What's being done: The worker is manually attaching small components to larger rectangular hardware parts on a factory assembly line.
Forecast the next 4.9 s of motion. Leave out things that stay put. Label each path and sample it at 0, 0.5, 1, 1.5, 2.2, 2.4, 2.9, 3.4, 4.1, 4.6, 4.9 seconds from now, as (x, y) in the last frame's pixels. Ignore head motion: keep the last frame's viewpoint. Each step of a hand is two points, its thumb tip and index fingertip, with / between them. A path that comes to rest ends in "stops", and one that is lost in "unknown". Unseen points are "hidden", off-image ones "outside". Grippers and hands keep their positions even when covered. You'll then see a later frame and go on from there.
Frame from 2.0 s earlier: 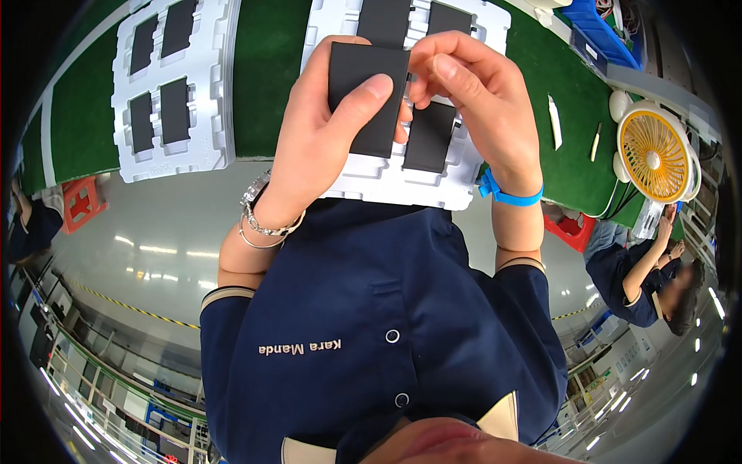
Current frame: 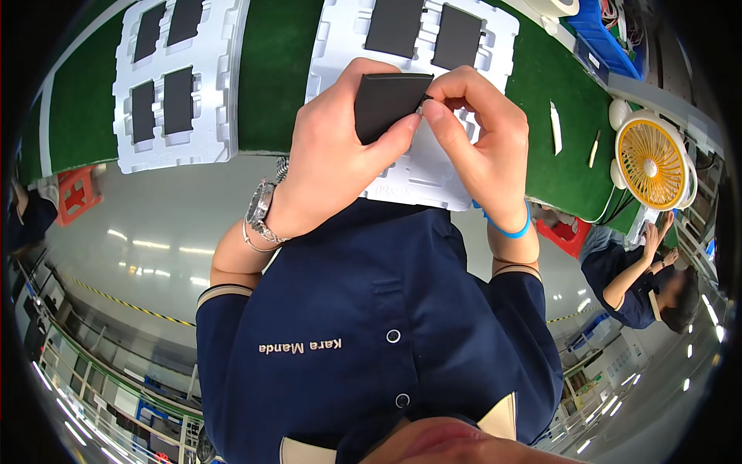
black rectangular battery: hidden hidden hidden hidden hidden hidden hidden hidden (376, 125) (376, 125) (409, 124)
black rectangular battery: (388, 107) (393, 111) (381, 109) (366, 111) (369, 109) (375, 116) (382, 129) (391, 136) (462, 129) (435, 136) (460, 137)
white plastic tray: (412, 87) (412, 87) (412, 87) (412, 87) (412, 87) (412, 87) (412, 87) (412, 87) (412, 87) (414, 80) (437, 76)
left hand: (414, 118)/(395, 83) (410, 120)/(398, 88) (406, 127)/(390, 99) (389, 100)/(393, 93) (385, 94)/(386, 83) (384, 93)/(389, 85) (387, 106)/(404, 96) (408, 124)/(411, 102) (357, 131)/(355, 91) (324, 106)/(307, 63) (348, 128)/(324, 50)
right hand: (429, 108)/(434, 103) (431, 110)/(438, 110) (421, 106)/(420, 102) (421, 113)/(411, 106) (406, 109)/(414, 116) (401, 120)/(410, 130) (425, 128)/(413, 133) (436, 116)/(429, 122) (482, 123)/(475, 98) (492, 109)/(487, 94) (513, 103)/(504, 87)

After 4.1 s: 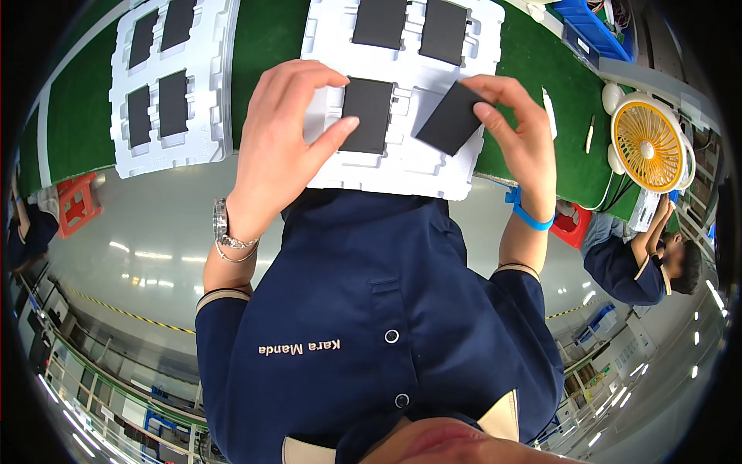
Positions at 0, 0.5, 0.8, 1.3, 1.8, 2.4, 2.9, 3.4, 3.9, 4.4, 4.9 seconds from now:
black rectangular battery: (368, 116) (368, 116) (398, 114) (141, 114) stops
black rectangular battery: (453, 117) (427, 126) (452, 125) (189, 96) (170, 105) stops
white plastic tray: (401, 72) (402, 70) (424, 65) (172, 59) (168, 69) (160, 65) stops
black rectangular battery: hidden hidden hidden (378, 15) (374, 18) (365, 62) (380, 82) (383, 92) (374, 84) (370, 87) (370, 89)
left hand: (348, 123)/(343, 83) (315, 102)/(296, 61) (338, 120)/(311, 46) (108, 134)/(111, 109) (117, 132)/(108, 128) (370, 61)/(385, 41) (407, 95)/(385, 61) (401, 98)/(381, 65) (398, 96)/(371, 60) (399, 94)/(384, 65) (387, 74)/(374, 57)
right hand: (472, 109)/(463, 85) (482, 96)/(475, 80) (503, 88)/(492, 74) (434, 33)/(422, 18) (379, 42)/(366, 3) (402, 112)/(391, 95) (422, 88)/(420, 78) (414, 90)/(416, 87) (415, 80)/(411, 77) (417, 72)/(404, 80) (405, 87)/(409, 87)

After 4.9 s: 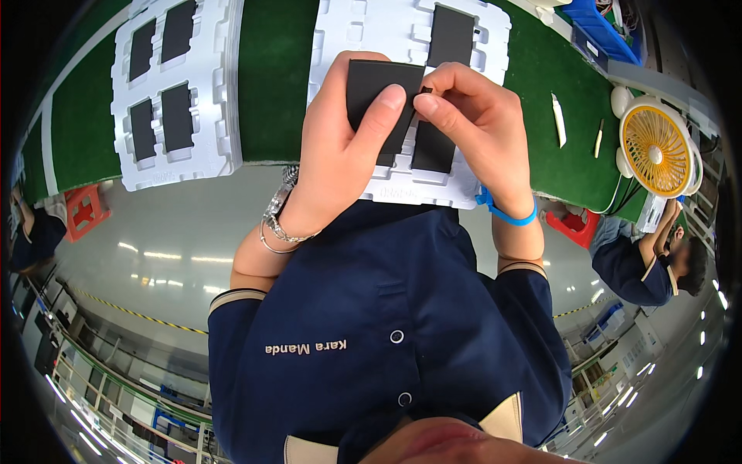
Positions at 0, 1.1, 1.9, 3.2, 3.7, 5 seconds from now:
black rectangular battery: (381, 107) (375, 104) (376, 45) (397, 24) stops
black rectangular battery: (451, 36) (451, 36) (454, 40) (419, 71) (429, 87) (416, 93)
left hand: (398, 90)/(384, 71) (387, 78)/(378, 65) (369, 37)/(362, 17) (444, 92)/(408, 37) (441, 103)/(420, 51) (436, 111)/(422, 66)
right hand: (417, 103)/(421, 101) (409, 109)/(418, 114) (460, 55)/(461, 21) (462, 83)/(460, 77) (461, 89)/(465, 86) (461, 88)/(446, 92)

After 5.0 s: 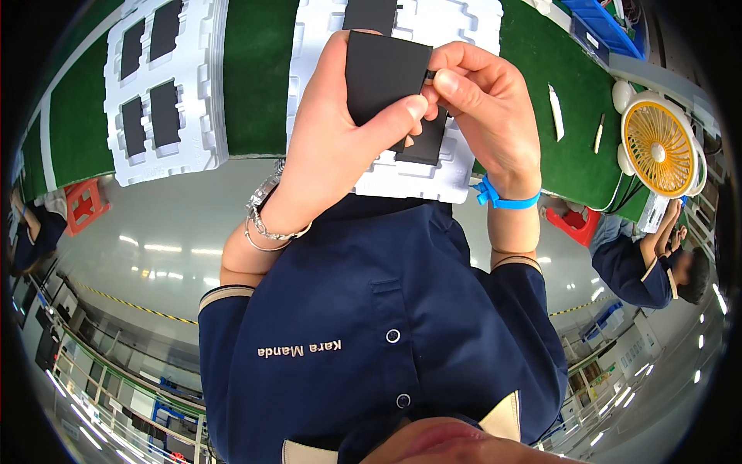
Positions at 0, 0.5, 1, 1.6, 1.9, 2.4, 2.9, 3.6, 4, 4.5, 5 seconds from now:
black rectangular battery: (386, 81) (376, 78) (390, 85) (383, 83) (385, 90) (397, 91) (407, 94) (387, 90) (383, 89) (383, 94) (441, 52)
left hand: (413, 100)/(399, 53) (389, 73)/(381, 42) (403, 80)/(380, 43) (400, 77)/(371, 39) (397, 79)/(394, 50) (419, 99)/(379, 48) (423, 101)/(396, 59) (417, 99)/(372, 45) (417, 100)/(381, 51) (404, 84)/(390, 52) (368, 71)/(362, 40)
right hand: (438, 74)/(424, 80) (423, 81)/(422, 79) (423, 89)/(427, 94) (412, 91)/(420, 98) (433, 84)/(425, 93) (441, 84)/(443, 79) (449, 91)/(452, 86) (434, 78)/(427, 73) (442, 73)/(422, 77) (441, 58)/(423, 52) (463, 25)/(452, 15)

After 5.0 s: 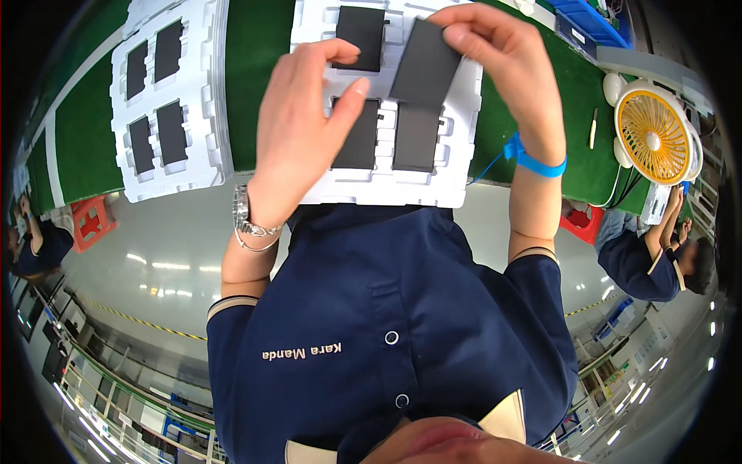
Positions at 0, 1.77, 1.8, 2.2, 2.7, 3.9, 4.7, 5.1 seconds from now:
black rectangular battery: (425, 63) (411, 37) stops
black rectangular battery: (359, 136) (326, 105) (324, 104) (349, 99) (364, 103) (354, 95) (348, 102) (353, 104)
left hand: (360, 87)/(352, 57) (325, 80)/(350, 84) (334, 85)/(351, 86) (378, 108)/(355, 77) (378, 103)/(357, 74) (380, 107)/(353, 71) (380, 102)/(353, 70) (387, 105)/(357, 71)
right hand: (446, 35)/(435, 26) (373, 142)/(364, 125) (383, 134)/(375, 114) (390, 98)/(386, 85) (393, 96)/(395, 91) (393, 87)/(388, 90) (386, 80)/(379, 92) (392, 82)/(386, 93)

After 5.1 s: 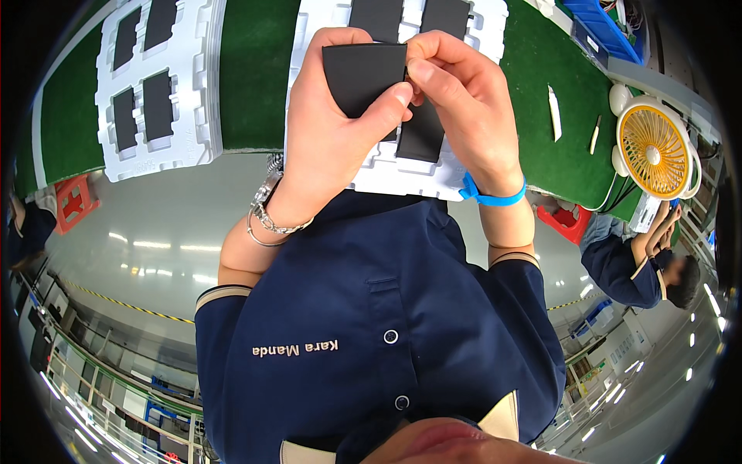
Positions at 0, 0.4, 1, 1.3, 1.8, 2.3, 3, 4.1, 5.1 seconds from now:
black rectangular battery: (364, 84) (370, 89) (365, 87) (359, 92) (360, 116) hidden hidden hidden hidden
black rectangular battery: (421, 131) (421, 131) (421, 131) (421, 131) (424, 126) (409, 103) (371, 106) (378, 105) (399, 103)
left hand: (404, 88)/(374, 47) (386, 72)/(380, 47) (367, 54)/(370, 45) (357, 68)/(356, 50) (361, 92)/(355, 77) (365, 67)/(410, 69) (389, 79)/(379, 68) (387, 73)/(377, 60) (418, 110)/(388, 64)
right hand: (415, 63)/(405, 75) (423, 54)/(408, 67) (406, 77)/(408, 81) (435, 89)/(438, 79) (436, 152)/(432, 121) (397, 156)/(394, 161) (414, 100)/(416, 100) (408, 109)/(414, 116) (438, 101)/(443, 93)

